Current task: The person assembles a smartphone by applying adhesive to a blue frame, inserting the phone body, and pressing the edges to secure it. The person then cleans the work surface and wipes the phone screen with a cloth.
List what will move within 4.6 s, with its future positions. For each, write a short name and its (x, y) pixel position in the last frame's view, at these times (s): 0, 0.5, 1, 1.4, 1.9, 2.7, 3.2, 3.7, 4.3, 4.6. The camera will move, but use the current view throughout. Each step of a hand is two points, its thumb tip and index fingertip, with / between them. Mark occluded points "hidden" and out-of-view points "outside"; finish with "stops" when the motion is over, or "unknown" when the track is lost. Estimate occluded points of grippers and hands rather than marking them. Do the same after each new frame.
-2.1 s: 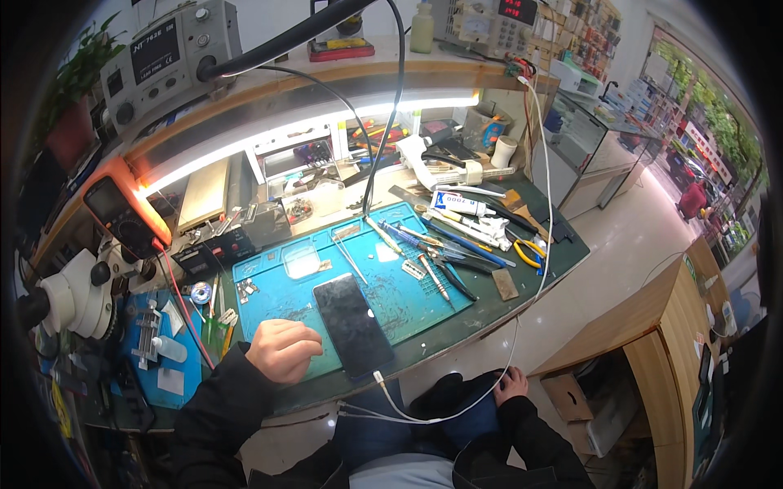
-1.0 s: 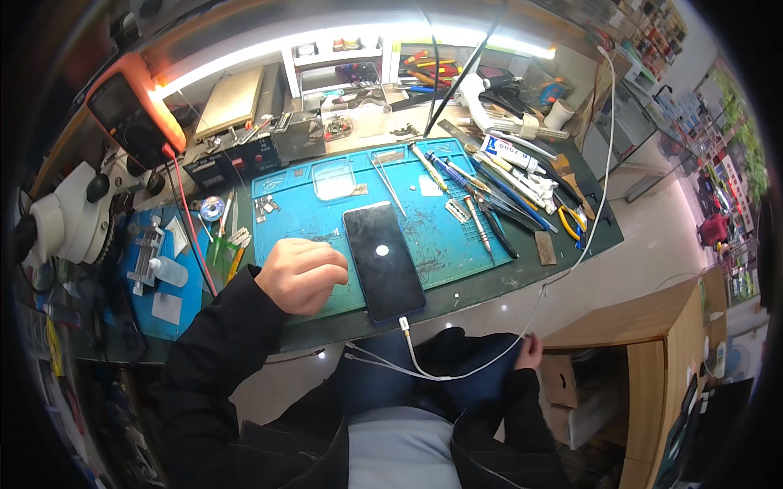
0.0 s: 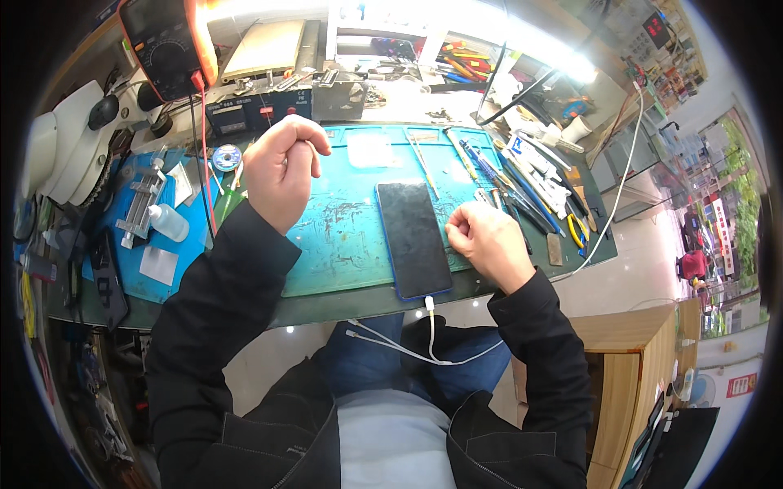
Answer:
blue-edged smartphone: (414, 240) (414, 240) (407, 231) (408, 231) (473, 240) (479, 256) stops
wooden-handled brush: (580, 191) (580, 191) (580, 191) (574, 189) (576, 195) (646, 225) (416, 145) (362, 134) (340, 174) (302, 294)
small clear plastic container: (369, 149) (369, 149) (369, 149) (369, 149) (369, 149) (368, 151) (304, 167) (162, 278) (146, 318) (155, 370)
left hand: (300, 144)/(322, 149) (348, 201)/(364, 205) (401, 258)/(450, 254) (394, 261)/(440, 255) (461, 266)/(493, 265) (369, 160)/(382, 119) (305, 185)/(311, 121) (166, 311)/(138, 233) (154, 349)/(115, 279) (164, 394)/(120, 336)
right hand: (451, 228)/(458, 228) (585, 317)/(587, 310) (603, 247)/(604, 239) (583, 218)/(585, 212) (576, 225)/(584, 223) (683, 248)/(671, 238) (453, 170)/(448, 151) (397, 139)/(391, 129) (394, 155)/(379, 153) (343, 248)/(327, 228)

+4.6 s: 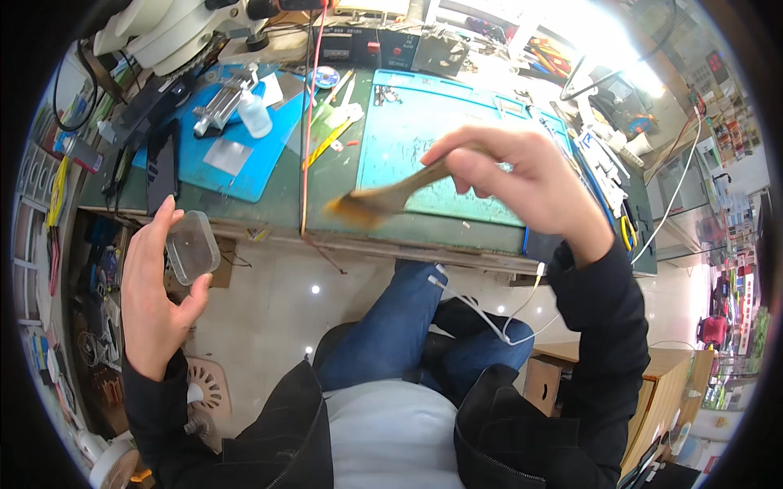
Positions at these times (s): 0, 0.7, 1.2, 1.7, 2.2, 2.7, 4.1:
wooden-handled brush: (385, 199) (482, 175) (430, 213) (509, 124) (499, 106) (540, 127) (527, 165)
small clear plastic container: (192, 247) (168, 304) (192, 300) (203, 290) (204, 284) (211, 284) (207, 291)
left hand: (190, 279)/(170, 195) (170, 329)/(136, 261) (194, 324)/(172, 256) (196, 316)/(190, 248) (199, 311)/(191, 240) (204, 310)/(199, 240) (197, 319)/(193, 244)
right hand: (453, 148)/(436, 134) (500, 184)/(499, 174) (533, 189)/(518, 191) (532, 125)/(527, 117) (532, 119)/(527, 110) (576, 130)/(571, 127) (556, 161)/(555, 155)

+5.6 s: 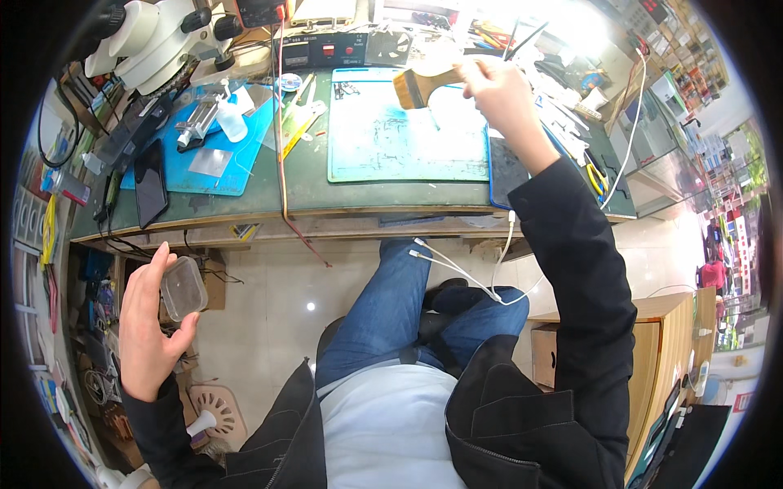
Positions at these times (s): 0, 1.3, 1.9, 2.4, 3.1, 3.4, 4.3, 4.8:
wooden-handled brush: (428, 83) (447, 98) (415, 118) (401, 119) (381, 236) (395, 185) (459, 197) (480, 82)
small clear plastic container: hidden (188, 282) (186, 284) (179, 289) (174, 293) (174, 292) (186, 286) (203, 277)
right hand: (459, 74)/(461, 73) (491, 90)/(477, 91) (473, 98)/(455, 104) (444, 117)/(434, 122) (440, 187)/(428, 199) (447, 192)/(443, 185) (517, 180)/(512, 183) (516, 100)/(513, 90)

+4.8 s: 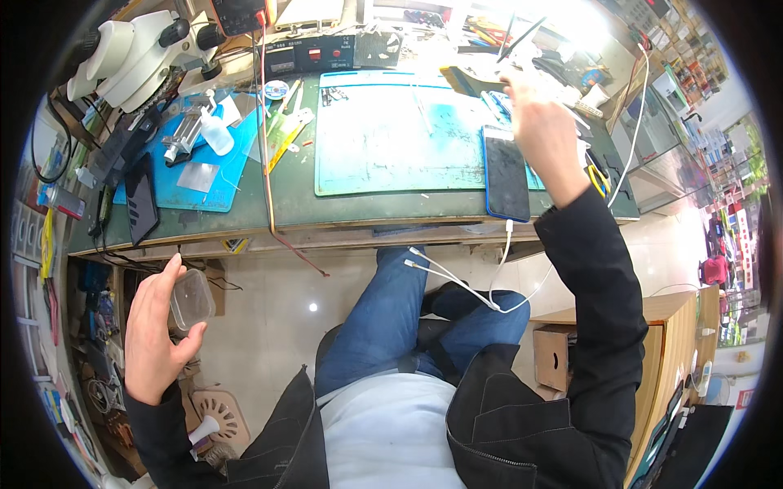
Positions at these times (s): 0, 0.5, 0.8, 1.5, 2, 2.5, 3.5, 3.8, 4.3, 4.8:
wooden-handled brush: (472, 82) (431, 100) (399, 88) (379, 284) (508, 174) (602, 143) (594, 148) stops
small clear plastic container: (192, 300) (203, 285) (189, 294) (184, 291) (333, 162) (390, 88) (406, 90) stops
metal tweezers: (423, 114) (390, 106) (420, 116) stops
white and blue glue tube: hidden hidden hidden hidden (556, 107) (556, 107) (550, 111) (579, 87) hidden hidden
left hand: (191, 329)/(177, 256) (203, 316)/(193, 243) (193, 323)/(176, 253) (187, 321)/(172, 250) (322, 190)/(346, 123) (385, 103)/(398, 58) (398, 117)/(405, 108) (383, 116)/(396, 99) (368, 113)/(380, 92) (369, 110)/(382, 91)
right hand: (511, 100)/(507, 91) (489, 84)/(475, 75) (452, 87)/(439, 74) (450, 190)/(425, 185) (573, 212)/(564, 193) (605, 166)/(614, 158) (562, 130)/(559, 118) (590, 103)/(589, 98) (544, 19)/(553, 19) (527, 19)/(536, 18)

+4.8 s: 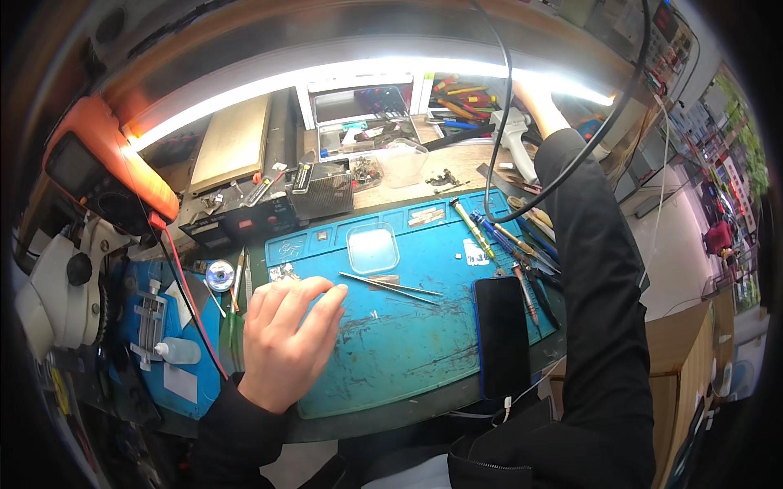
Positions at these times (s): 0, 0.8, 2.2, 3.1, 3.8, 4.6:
metal tweezers: (391, 289) (391, 289) (373, 272) (420, 251) stops
left hand: (331, 311)/(340, 292) (352, 323)/(360, 302) (342, 283)/(346, 275) (354, 271)/(357, 254) (342, 263)/(341, 250) (350, 333)/(369, 318)
right hand: (504, 66)/(513, 61) (586, 209)/(581, 206) (521, 368)/(534, 360) (522, 367)/(530, 361) (512, 380)/(517, 363) (516, 377)/(516, 373)

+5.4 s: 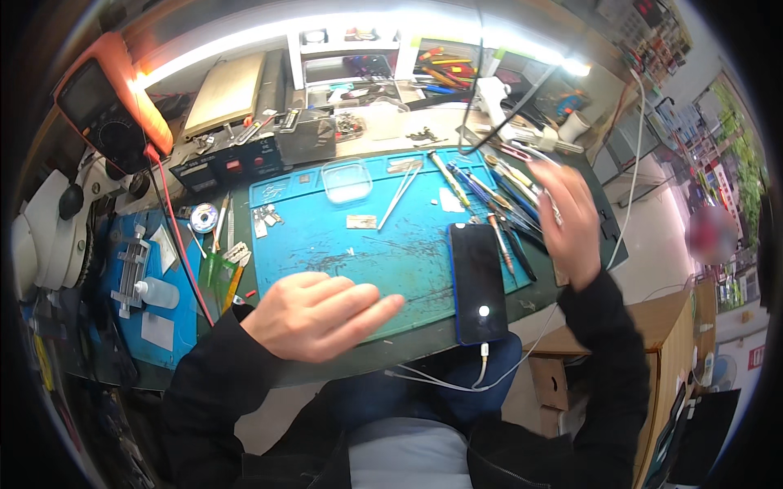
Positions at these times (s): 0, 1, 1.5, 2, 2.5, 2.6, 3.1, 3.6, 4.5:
folded white cloth: hidden (504, 103) (418, 372) (360, 413) (376, 409) (380, 405) (393, 396) (400, 377) (411, 325)
left hand: (356, 314)/(391, 300) (377, 316)/(403, 290) (414, 387)/(418, 353) (373, 417)/(368, 392) (385, 412)/(383, 396) (388, 409)/(386, 393) (405, 411)/(401, 362) (394, 386)/(394, 353) (402, 339)/(408, 276)
right hand: (547, 193)/(541, 171) (511, 104)/(509, 101) (431, 379)/(427, 355) (389, 413)/(387, 404) (405, 418)/(401, 399) (409, 414)/(405, 394) (425, 407)/(429, 395) (424, 392)/(422, 368) (437, 345)/(440, 320)

